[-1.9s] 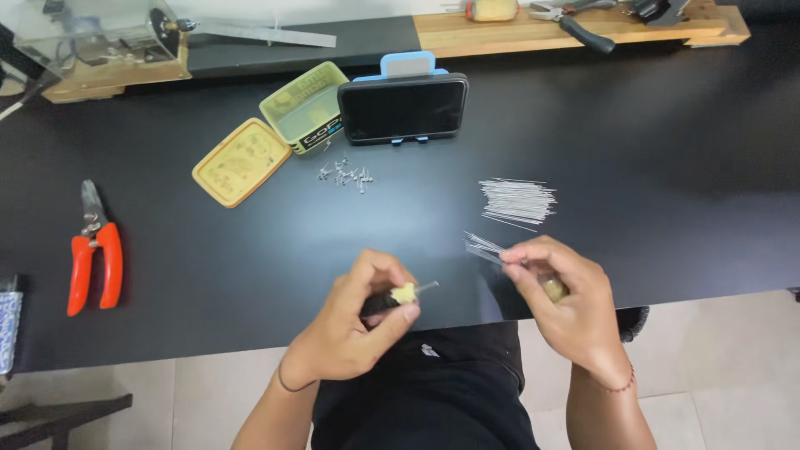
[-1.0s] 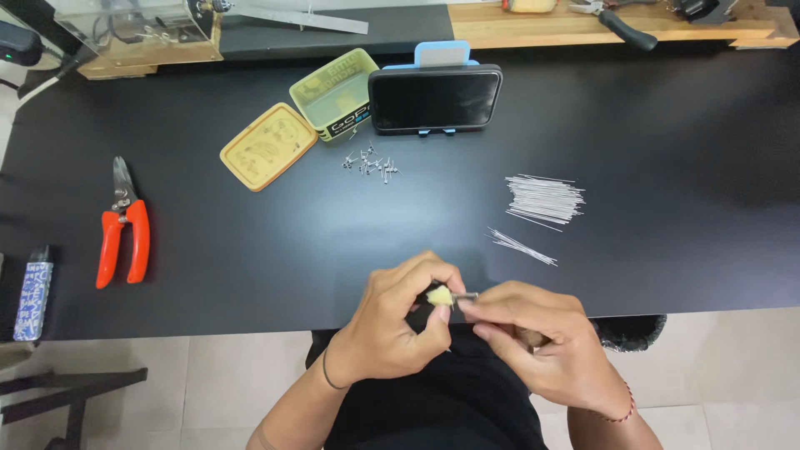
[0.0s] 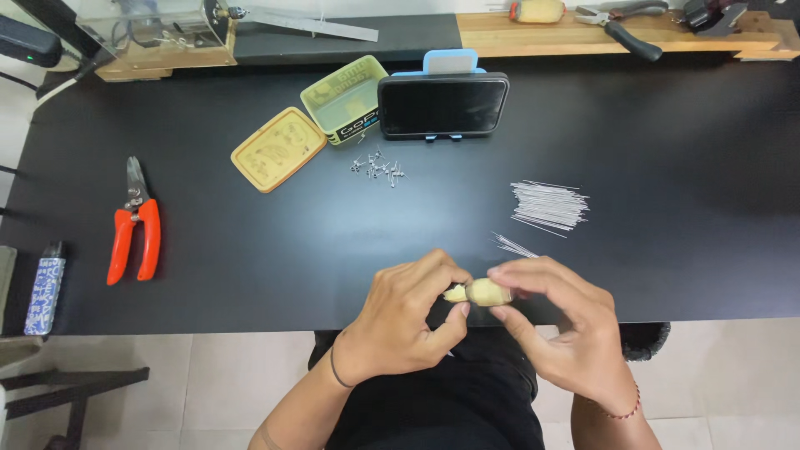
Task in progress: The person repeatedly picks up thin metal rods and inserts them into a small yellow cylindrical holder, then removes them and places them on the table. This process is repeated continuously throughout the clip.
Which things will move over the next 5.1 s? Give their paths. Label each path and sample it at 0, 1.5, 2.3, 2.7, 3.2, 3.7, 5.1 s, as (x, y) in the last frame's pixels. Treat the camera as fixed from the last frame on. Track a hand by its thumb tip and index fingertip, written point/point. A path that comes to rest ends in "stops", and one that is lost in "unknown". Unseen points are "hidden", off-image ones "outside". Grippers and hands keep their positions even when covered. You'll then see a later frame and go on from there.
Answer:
black-handled coiling jig with yellow tip: (452, 294) (464, 288) (397, 240) (449, 319) (453, 327) (450, 307) (456, 294)
yellow cylindrical winding tool: (488, 292) (495, 284) (561, 274) (560, 325) (545, 335) (546, 330) (489, 291)
thin metal wire: hidden hidden (520, 249) (491, 305) (473, 332) (462, 326) (470, 308)
left hand: (460, 304)/(463, 288) (460, 279)/(455, 286) (401, 247)/(391, 232) (459, 334)/(458, 310) (461, 336)/(465, 326) (464, 323)/(479, 303) (458, 300)/(470, 284)
right hand: (498, 303)/(493, 285) (507, 262)/(525, 304) (535, 259)/(534, 259) (510, 302)/(501, 293) (499, 313)/(489, 327) (504, 304)/(485, 310) (492, 299)/(502, 292)

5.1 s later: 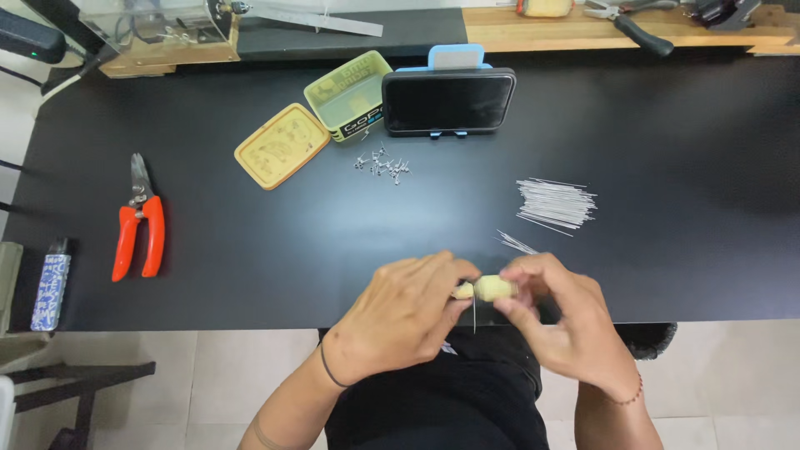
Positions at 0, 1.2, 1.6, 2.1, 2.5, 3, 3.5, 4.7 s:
black-handled coiling jig with yellow tip: (461, 291) (455, 276) (382, 215) (448, 301) (463, 330) (451, 286) (461, 284) (456, 279)
yellow cylindrical winding tool: (495, 289) (494, 271) (527, 287) (576, 310) (556, 335) (532, 307) (510, 282) (489, 275)
thin metal wire: (475, 306) (471, 272) hidden hidden hidden hidden hidden hidden
thin metal wire: hidden hidden (530, 248) (514, 281) (480, 335) (465, 299) (478, 288) (470, 286)
left hand: (464, 297)/(476, 281) (456, 286)/(456, 271) (372, 231)/(370, 221) (455, 310)/(455, 288) (471, 336)/(472, 327) (458, 299)/(470, 284) (469, 297)/(479, 279) (459, 283)/(469, 271)
right hand: (497, 297)/(508, 290) (498, 273)/(492, 262) (533, 264)/(536, 246) (532, 281)/(522, 273) (512, 308)/(497, 323) (494, 323)/(479, 298) (516, 296)/(516, 262) (495, 286)/(507, 274)

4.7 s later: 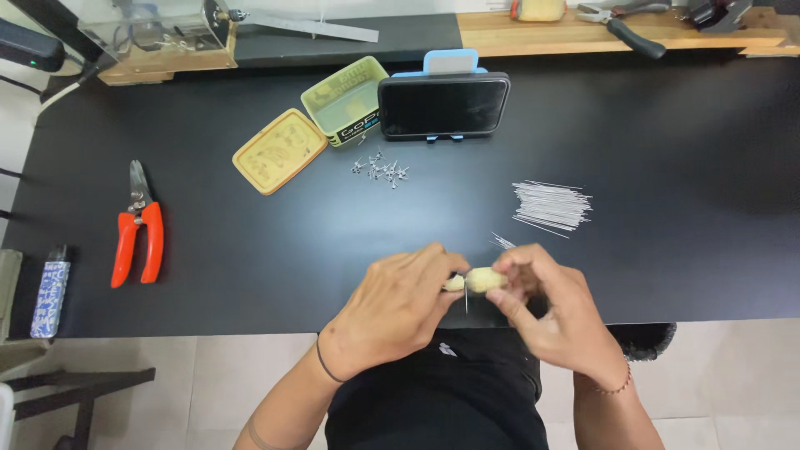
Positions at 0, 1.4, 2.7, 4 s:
black-handled coiling jig with yellow tip: (452, 284) (399, 234) (458, 331) (454, 293)
yellow cylindrical winding tool: (485, 280) (560, 274) (553, 332) (505, 290)
thin metal wire: hidden (519, 250) (480, 331) (476, 300)
left hand: (455, 288)/(465, 276) (404, 242)/(397, 224) (467, 340)/(469, 329) (464, 304)/(471, 289)
right hand: (491, 291)/(502, 278) (535, 259)/(534, 258) (510, 308)/(490, 320) (512, 304)/(521, 272)

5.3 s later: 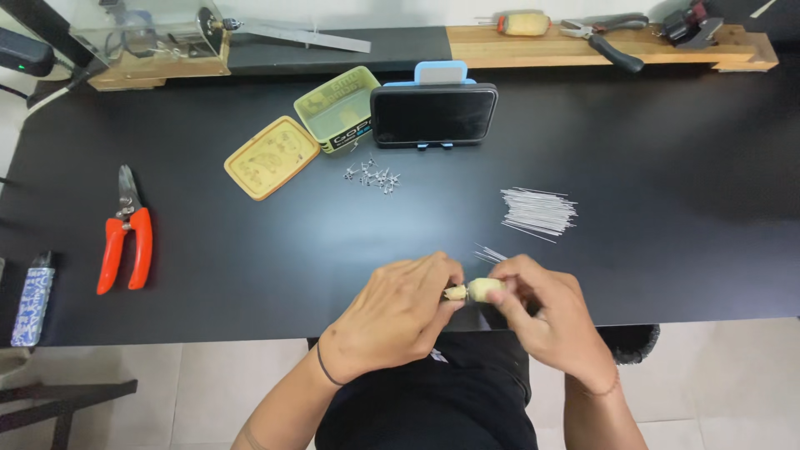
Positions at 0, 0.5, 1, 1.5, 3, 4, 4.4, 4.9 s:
black-handled coiling jig with yellow tip: (454, 294) (455, 293) (403, 244) (404, 272) (443, 296) (460, 294) (466, 294) (458, 291)
yellow cylindrical winding tool: (486, 290) (489, 289) (546, 277) (559, 291) (503, 294) (494, 293) (487, 287) (488, 287)
thin metal wire: hidden hidden hidden (506, 258) (465, 301) hidden hidden (468, 295)
left hand: (459, 302)/(458, 289) (457, 296)/(453, 286) (412, 257)/(408, 244) (416, 278)/(401, 260) (453, 307)/(457, 293) (459, 303)/(486, 281) (456, 293)/(483, 276) (457, 290)/(474, 277)
right hand: (483, 298)/(489, 280) (493, 277)/(495, 293) (525, 271)/(508, 253) (530, 270)/(527, 274) (503, 310)/(513, 288) (501, 291)/(489, 266) (508, 275)/(483, 266) (487, 300)/(502, 284)

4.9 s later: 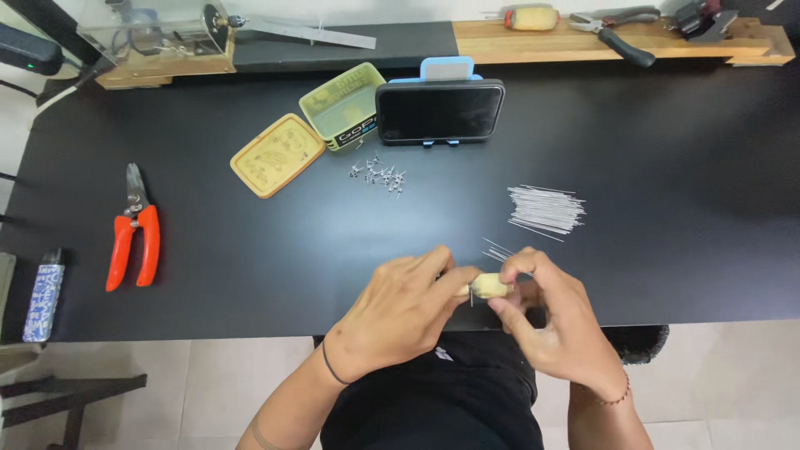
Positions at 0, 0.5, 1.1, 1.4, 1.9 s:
black-handled coiling jig with yellow tip: (462, 290) (450, 283) (384, 244) (395, 261) (454, 336)
yellow cylindrical winding tool: (492, 286) (502, 274) (550, 284) (555, 284) (552, 334)
thin metal wire: (472, 294) (465, 276) hidden hidden hidden
thin metal wire: hidden hidden (507, 263) (507, 254) (476, 340)
left hand: (462, 289)/(479, 276) (456, 294)/(449, 279) (392, 249)/(382, 233) (409, 267)/(395, 256) (464, 344)/(467, 331)
right hand: (492, 299)/(507, 283) (497, 293)/(502, 276) (529, 268)/(528, 272) (526, 266)/(525, 267) (506, 314)/(491, 325)

